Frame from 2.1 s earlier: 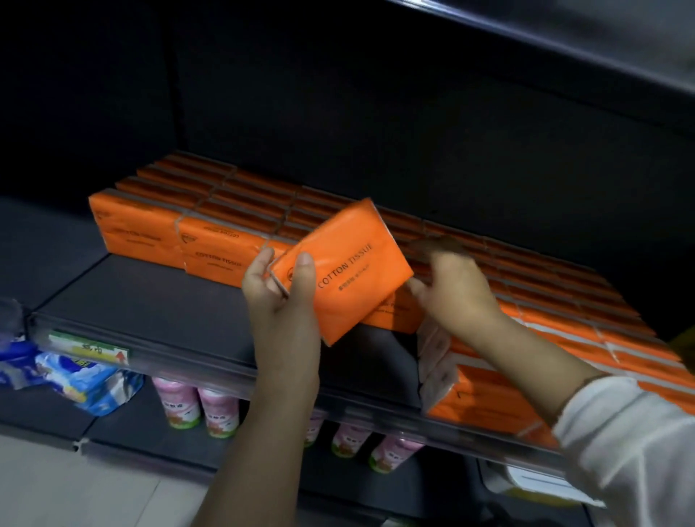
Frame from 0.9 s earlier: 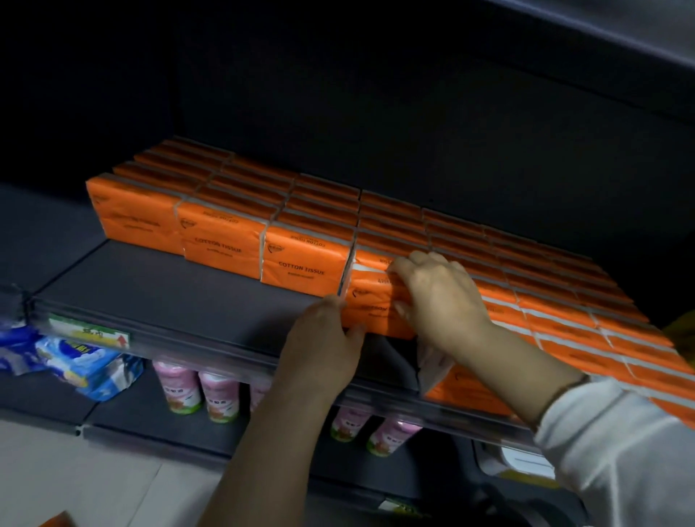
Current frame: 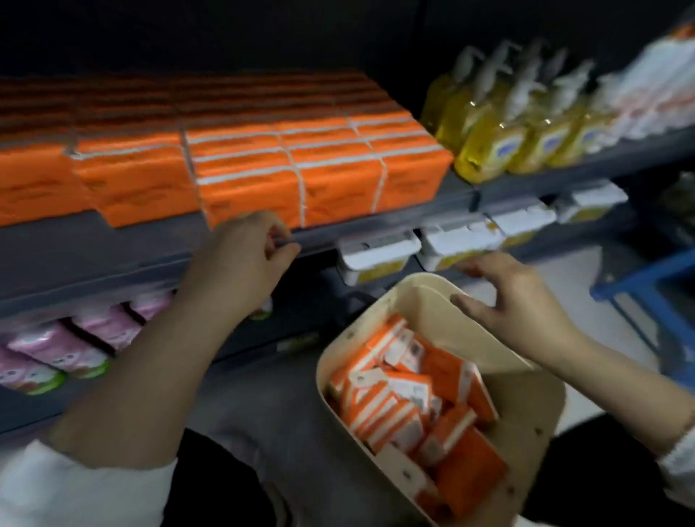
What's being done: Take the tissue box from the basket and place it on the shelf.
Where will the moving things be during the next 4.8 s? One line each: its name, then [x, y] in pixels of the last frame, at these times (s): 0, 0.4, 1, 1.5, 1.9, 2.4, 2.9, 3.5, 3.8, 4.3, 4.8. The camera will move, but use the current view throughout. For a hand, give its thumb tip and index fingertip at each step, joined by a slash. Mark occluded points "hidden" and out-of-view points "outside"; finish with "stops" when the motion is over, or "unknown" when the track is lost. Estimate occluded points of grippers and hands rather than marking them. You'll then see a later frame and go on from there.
orange tissue pack: [440, 369] [440, 369] [454, 365] [432, 344] [402, 302] [371, 290] [375, 295] [362, 283] [362, 282] [331, 263] [278, 193]
orange tissue pack: [404, 350] [404, 350] [404, 350] [404, 350] [404, 350] [407, 345] [410, 357] [418, 317] [428, 289] [388, 244] [347, 221]
left hand: [296, 242]/[288, 234] [404, 311]/[395, 302] [437, 299]/[428, 291] [431, 308]/[428, 286] [421, 302]/[413, 272] [389, 289]/[375, 265] [391, 298]/[383, 270] [370, 275]/[360, 248] [355, 277]/[375, 266] [364, 243]/[361, 251] [336, 238]/[328, 212]
right hand: [455, 308]/[455, 278] [476, 346]/[474, 315] [458, 353]/[456, 342] [455, 339]/[451, 332] [427, 302]/[424, 285] [405, 346]/[406, 325] [413, 354]/[408, 338] [426, 289]/[423, 291] [437, 280]/[454, 274] [388, 300]/[384, 285] [372, 259]/[390, 225]

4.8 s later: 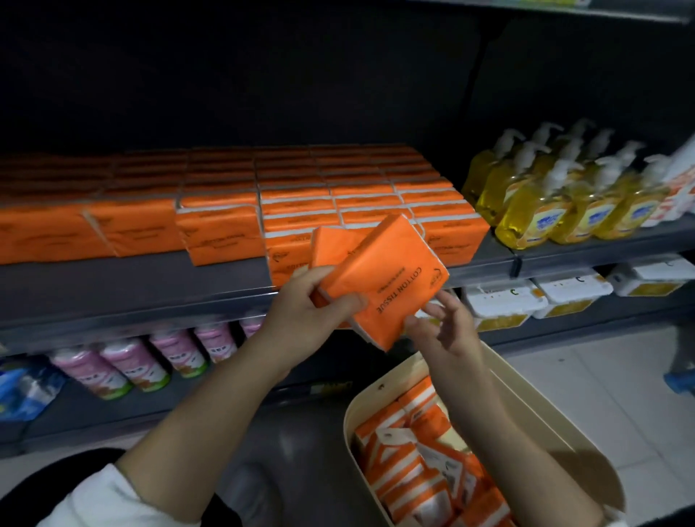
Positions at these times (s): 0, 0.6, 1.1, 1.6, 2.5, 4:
orange tissue pack: [331, 252] [71, 247] outside [69, 229] [102, 228] [220, 263]
orange tissue pack: [386, 280] [213, 238] [194, 252] [212, 251] [230, 234] [230, 234]
left hand: [374, 294]/[370, 271] [82, 241]/[85, 219] outside [82, 235]/outside [81, 228]/[27, 199] [200, 279]/[197, 249]
right hand: [405, 315]/[425, 286] [223, 259]/[232, 228] [202, 247]/[186, 220] [215, 244]/[209, 216] [213, 213]/[204, 169] [226, 257]/[213, 213]

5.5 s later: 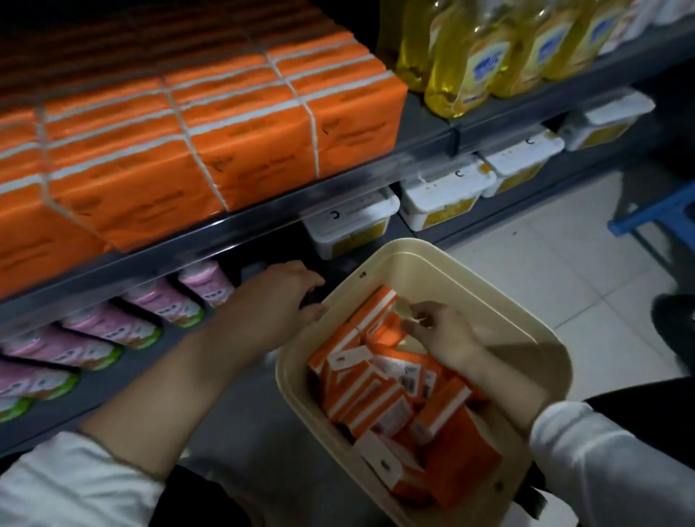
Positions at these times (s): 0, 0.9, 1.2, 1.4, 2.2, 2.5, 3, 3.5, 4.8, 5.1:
orange tissue pack: [371, 310] [374, 306] [382, 318] [383, 312] [340, 297] [336, 301] [341, 296] [330, 281] outside outside
orange tissue pack: [380, 411] [380, 411] [380, 411] [380, 411] [380, 411] [379, 406] [383, 382] [423, 230] [43, 307] outside
left hand: [330, 306]/[327, 276] [338, 303]/[336, 293] [340, 300]/[338, 291] [352, 294]/[353, 282] [339, 289]/[322, 262] [337, 293]/[315, 268] [343, 282]/[321, 264] [329, 259]/[290, 228] [49, 274]/outside outside
right hand: [402, 320]/[407, 310] [366, 294]/[374, 304] [384, 316]/[392, 316] [389, 315]/[389, 313] [402, 364]/[402, 340] [401, 398]/[392, 375] [398, 371]/[399, 356] [441, 235]/[459, 226] [79, 267]/[20, 136] outside

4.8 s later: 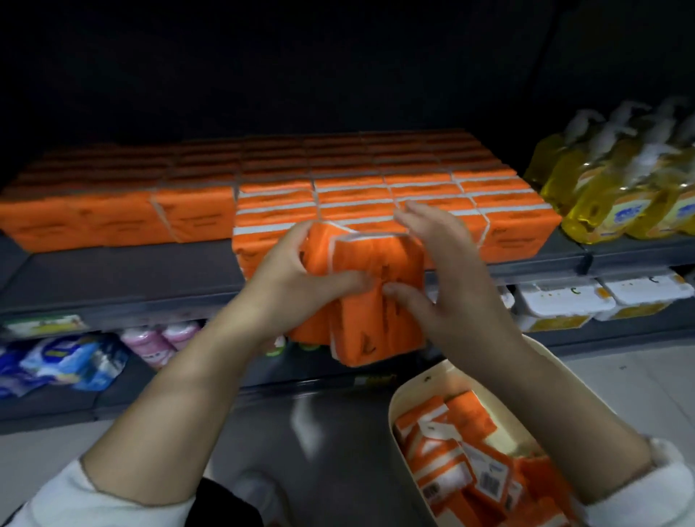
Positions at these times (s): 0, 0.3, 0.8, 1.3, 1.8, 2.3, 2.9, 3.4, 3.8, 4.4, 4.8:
orange tissue pack: [318, 277] [198, 268] [32, 300] outside [5, 273] [32, 270] [94, 266] [113, 252] [153, 246] [183, 242] [185, 243]
orange tissue pack: [378, 299] [267, 280] [118, 292] [121, 222] [164, 243] [175, 239] [199, 226] [189, 204] stops
left hand: [379, 282]/[351, 226] [245, 247]/[232, 217] [9, 227]/[99, 242] outside outside outside [19, 247]/[63, 251] [46, 242]/[89, 236] [133, 262]/[122, 242] [161, 256]/[154, 233] [168, 261]/[161, 237]
right hand: [385, 283]/[392, 214] [264, 265]/[249, 205] [97, 278]/[67, 223] [145, 225]/[146, 200] [177, 238]/[165, 183] [183, 219]/[165, 201] [204, 211]/[191, 196] [117, 243]/[110, 200] [151, 241]/[132, 203] [192, 237]/[178, 205] [193, 234]/[187, 201]

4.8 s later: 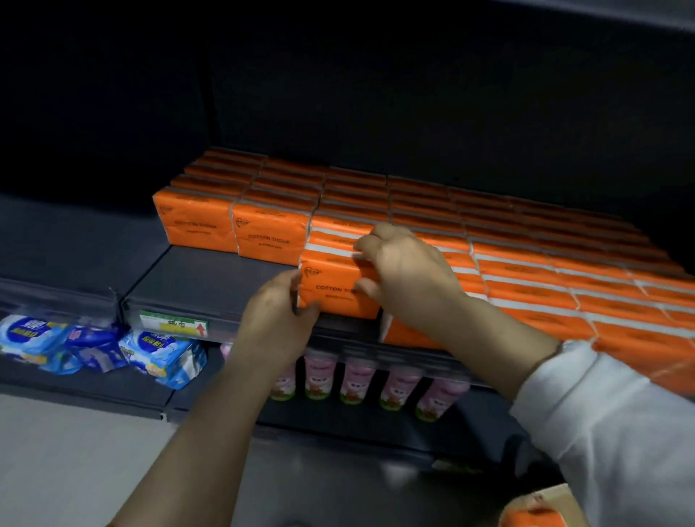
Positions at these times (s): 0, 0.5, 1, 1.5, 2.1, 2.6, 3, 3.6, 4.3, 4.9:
orange tissue pack: hidden outside outside outside outside [616, 483] [628, 478] [658, 505] [536, 344] [300, 207]
orange tissue pack: hidden outside outside outside outside outside outside outside [624, 398] [395, 255]
left hand: [317, 298]/[313, 270] [485, 375]/[476, 354] outside/[607, 499] outside/[589, 507] outside/[618, 509] [592, 487]/[581, 440] [605, 481]/[593, 439] [630, 482]/[591, 443] [564, 383]/[508, 327] [369, 261]/[305, 215]
right hand: [354, 278]/[354, 241] outside outside outside outside outside outside outside [647, 490]/[632, 420] [421, 269]/[434, 208]

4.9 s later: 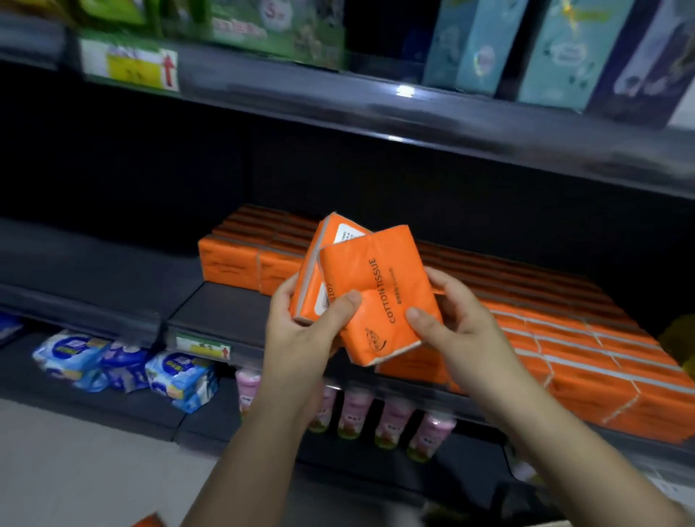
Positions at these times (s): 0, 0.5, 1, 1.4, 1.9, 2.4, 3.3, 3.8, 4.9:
orange tissue pack: [324, 261] [245, 265] [172, 266] [168, 279] [208, 279] [231, 281] [298, 260] [314, 260] [262, 274]
orange tissue pack: [380, 293] [298, 294] [241, 278] [275, 290] [305, 326] [336, 334] [344, 338] stops
left hand: [364, 297]/[323, 265] [288, 281]/[252, 266] [157, 271]/[153, 280] [150, 282]/[145, 291] [192, 279]/[188, 289] [218, 277]/[215, 286] [316, 285]/[308, 267] [282, 267]/[266, 252] [220, 273]/[188, 269]
right hand: [400, 306]/[409, 265] [310, 315]/[311, 223] [257, 289]/[246, 240] [300, 302]/[288, 255] [334, 348]/[331, 319] [372, 353]/[349, 309] [338, 242]/[321, 261] [350, 269]/[347, 254] [272, 273]/[268, 254]

